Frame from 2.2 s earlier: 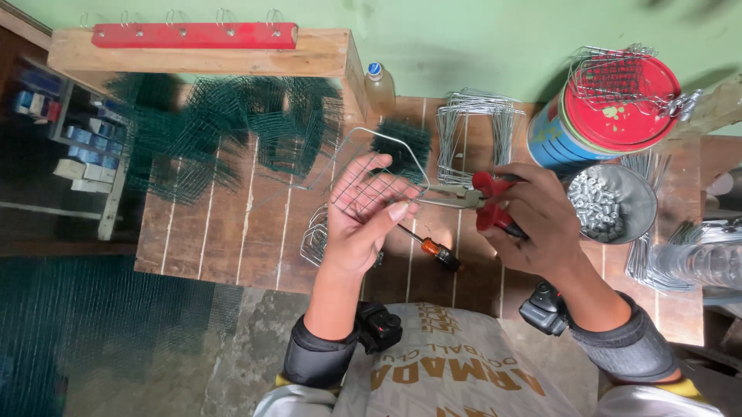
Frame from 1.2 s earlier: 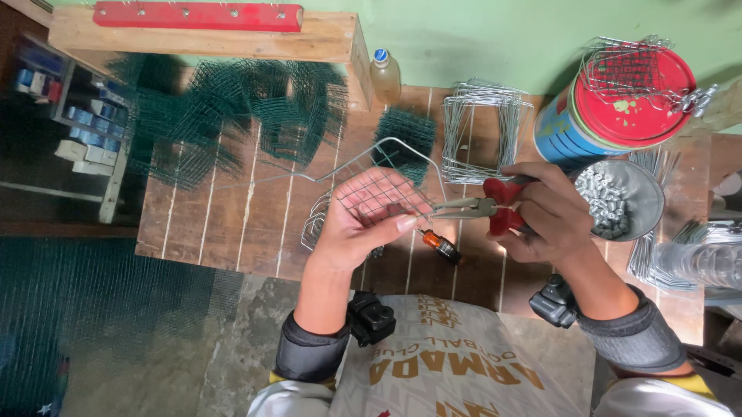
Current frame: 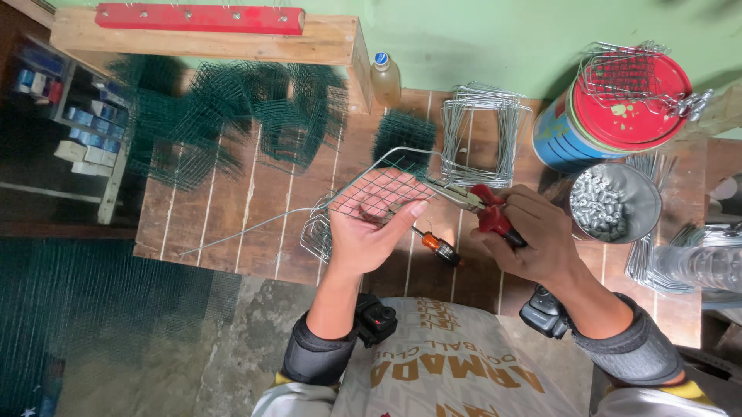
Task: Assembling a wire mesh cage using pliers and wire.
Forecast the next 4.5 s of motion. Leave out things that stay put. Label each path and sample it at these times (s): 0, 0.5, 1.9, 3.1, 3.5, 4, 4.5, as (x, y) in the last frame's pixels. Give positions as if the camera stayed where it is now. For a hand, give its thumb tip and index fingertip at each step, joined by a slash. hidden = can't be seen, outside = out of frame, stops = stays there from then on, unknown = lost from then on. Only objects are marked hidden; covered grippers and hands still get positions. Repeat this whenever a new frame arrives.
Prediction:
red-handled needle-nose pliers: (482, 206) (480, 202) (487, 191) (485, 152) (497, 145) (484, 156) (503, 142)
bent wire frame with mesh panel: (385, 190) (388, 168) (398, 168) (429, 141) (444, 159) (425, 158) (434, 162)
left hand: (416, 206)/(404, 180) (371, 174)/(399, 159) (324, 176)/(366, 151) (371, 194)/(377, 183) (380, 209)/(390, 201) (376, 212)/(380, 197) (414, 231)/(381, 172)
right hand: (475, 236)/(503, 226) (476, 222)/(490, 214) (487, 212)/(491, 210) (453, 197)/(488, 211) (457, 195)/(484, 203) (451, 200)/(479, 215) (478, 185)/(503, 195)

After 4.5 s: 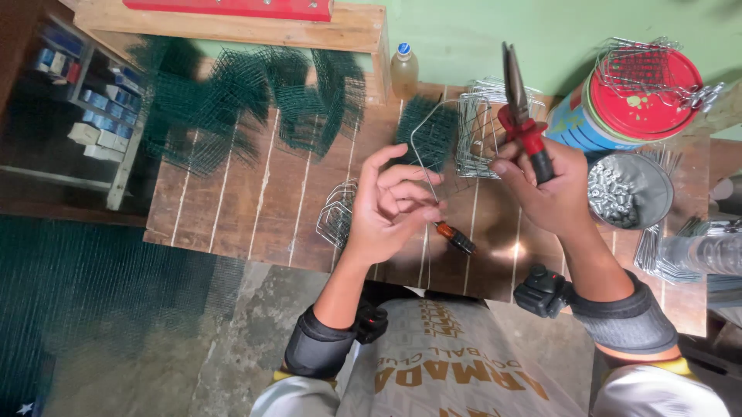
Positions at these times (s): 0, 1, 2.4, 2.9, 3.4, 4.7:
red-handled needle-nose pliers: (523, 123) (472, 173) (508, 167) (477, 173) (472, 167) (477, 175)
bent wire frame with mesh panel: (454, 141) (389, 112) (363, 120) (352, 121) (358, 125) (387, 139)
left hand: (431, 209)/(402, 149) (425, 167)/(395, 125) (353, 134)/(309, 100) (389, 142)/(333, 107) (392, 147)/(344, 117) (406, 180)/(365, 112)
right hand: (496, 165)/(520, 175) (454, 203)/(467, 191) (502, 188)/(500, 180) (474, 195)/(472, 190) (475, 192)/(475, 192) (468, 197)/(472, 173)

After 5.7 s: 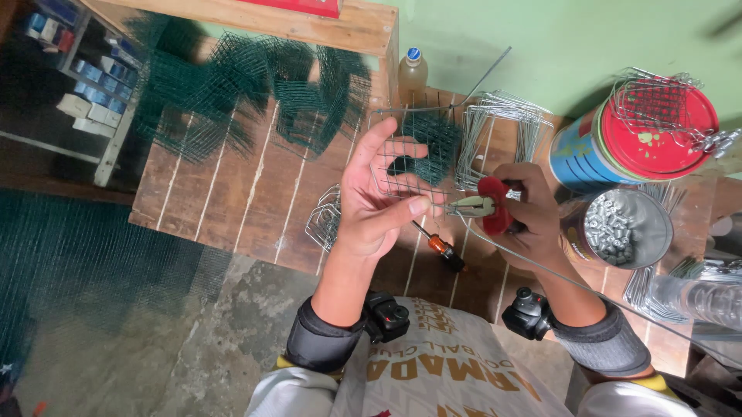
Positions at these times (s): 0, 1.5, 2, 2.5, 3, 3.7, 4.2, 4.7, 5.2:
red-handled needle-nose pliers: (489, 205) (488, 208) (485, 203) (486, 204) (480, 198) (474, 197) (465, 202) stops
bent wire frame with mesh panel: (414, 156) (394, 157) (387, 156) (386, 156) (382, 154) (375, 151) stops
left hand: (422, 201)/(393, 118) (419, 195)/(370, 135) (412, 194)/(364, 138) (415, 188)/(371, 154) (413, 185)/(366, 154) (408, 182)/(360, 150) (407, 179)/(360, 145) (405, 178)/(348, 142) (407, 178)/(351, 145)
right hand: (473, 222)/(482, 198) (478, 218)/(486, 201) (475, 221)/(480, 209) (482, 217)/(484, 204) (472, 221)/(477, 199) (464, 215)/(469, 196) (464, 225)/(464, 210) (458, 223)/(462, 201) (455, 224)/(456, 206)

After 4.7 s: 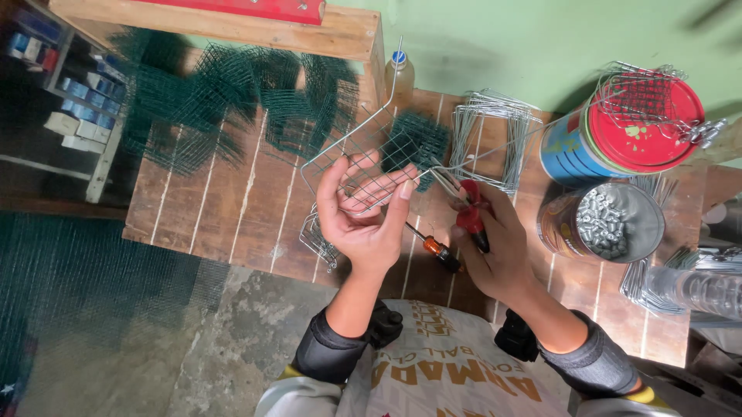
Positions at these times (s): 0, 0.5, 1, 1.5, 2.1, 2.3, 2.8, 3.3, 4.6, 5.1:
red-handled needle-nose pliers: (466, 205) (464, 204) (460, 205) (495, 191) (540, 210) (519, 236) (495, 239) (448, 236) (585, 225) (585, 237)
bent wire frame with mesh panel: (365, 160) (366, 159) (371, 151) (413, 136) (437, 133) (445, 139) (432, 144) (392, 136) (616, 165) (636, 198)
left hand: (402, 187)/(343, 155) (403, 187)/(345, 157) (403, 180)/(351, 143) (395, 192)/(385, 146) (431, 196)/(413, 144) (448, 204)/(424, 155) (431, 211)/(405, 163) (396, 200)/(367, 149) (534, 233)/(554, 161) (544, 249)/(579, 177)
right hand: (457, 229)/(460, 207) (454, 230)/(455, 212) (460, 233)/(458, 214) (491, 215)/(490, 208) (532, 241)/(538, 218) (519, 270)/(522, 248) (491, 268)/(496, 235) (440, 262)/(450, 245) (574, 242)/(590, 222) (581, 239)/(592, 221)

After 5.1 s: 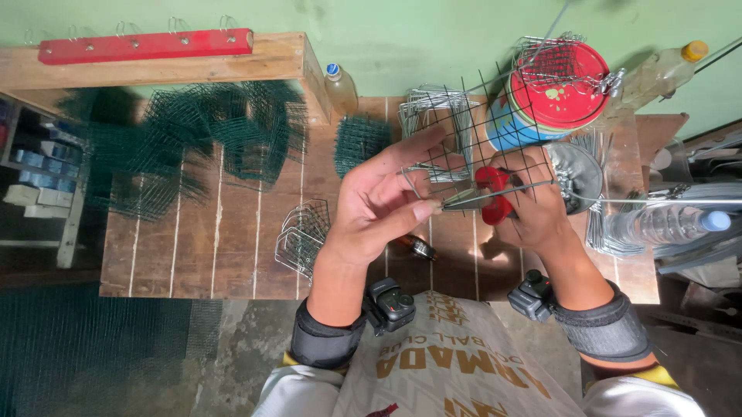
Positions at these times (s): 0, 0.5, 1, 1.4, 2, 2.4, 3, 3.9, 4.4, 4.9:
red-handled needle-nose pliers: (487, 195) (477, 187) (485, 191) (492, 187) (497, 191) (501, 193) (500, 193) (513, 183) (523, 194) (521, 196)
bent wire frame with mesh panel: (481, 145) (476, 140) (460, 106) (456, 100) (462, 101) (477, 102) (466, 97) (479, 97) (520, 141) (530, 136)
left hand: (425, 207)/(432, 137) (434, 211)/(431, 138) (444, 181)/(428, 130) (446, 176)/(421, 125) (456, 173)/(435, 125) (462, 169)/(448, 126) (461, 161)/(442, 117) (463, 172)/(435, 101) (476, 199)/(482, 126) (483, 197)/(490, 123)
right hand: (486, 197)/(486, 178) (477, 194)/(475, 164) (480, 201)/(491, 191) (487, 202)/(499, 182) (495, 209)/(502, 189) (496, 218)/(507, 191) (496, 221)/(503, 192) (517, 213)/(516, 186) (522, 207)/(524, 183) (522, 209)/(521, 188)

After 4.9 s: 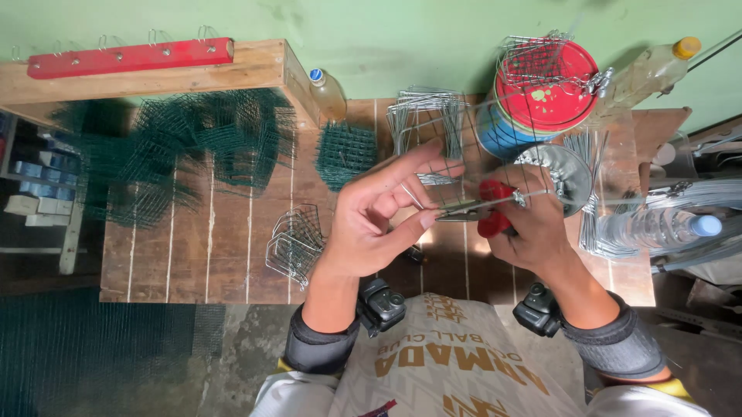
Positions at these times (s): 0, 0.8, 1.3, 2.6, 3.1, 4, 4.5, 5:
red-handled needle-nose pliers: (488, 208) (484, 209) (481, 219) (476, 221) (520, 168) (512, 144) (531, 143) (477, 185)
bent wire frame with mesh panel: (475, 156) (457, 130) (443, 128) (435, 132) (403, 128) (425, 145) (440, 159) (379, 162)
left hand: (434, 217)/(434, 144) (431, 191)/(417, 148) (430, 199)/(406, 142) (415, 169)/(388, 127) (392, 161)/(358, 126) (441, 188)/(431, 149) (466, 196)/(451, 166) (407, 190)/(384, 165)
right hand: (490, 220)/(487, 200) (484, 241)/(478, 220) (482, 242)/(480, 233) (474, 250)/(471, 239) (499, 198)/(487, 183) (475, 195)/(467, 179) (481, 184)/(481, 174) (467, 214)/(458, 205)

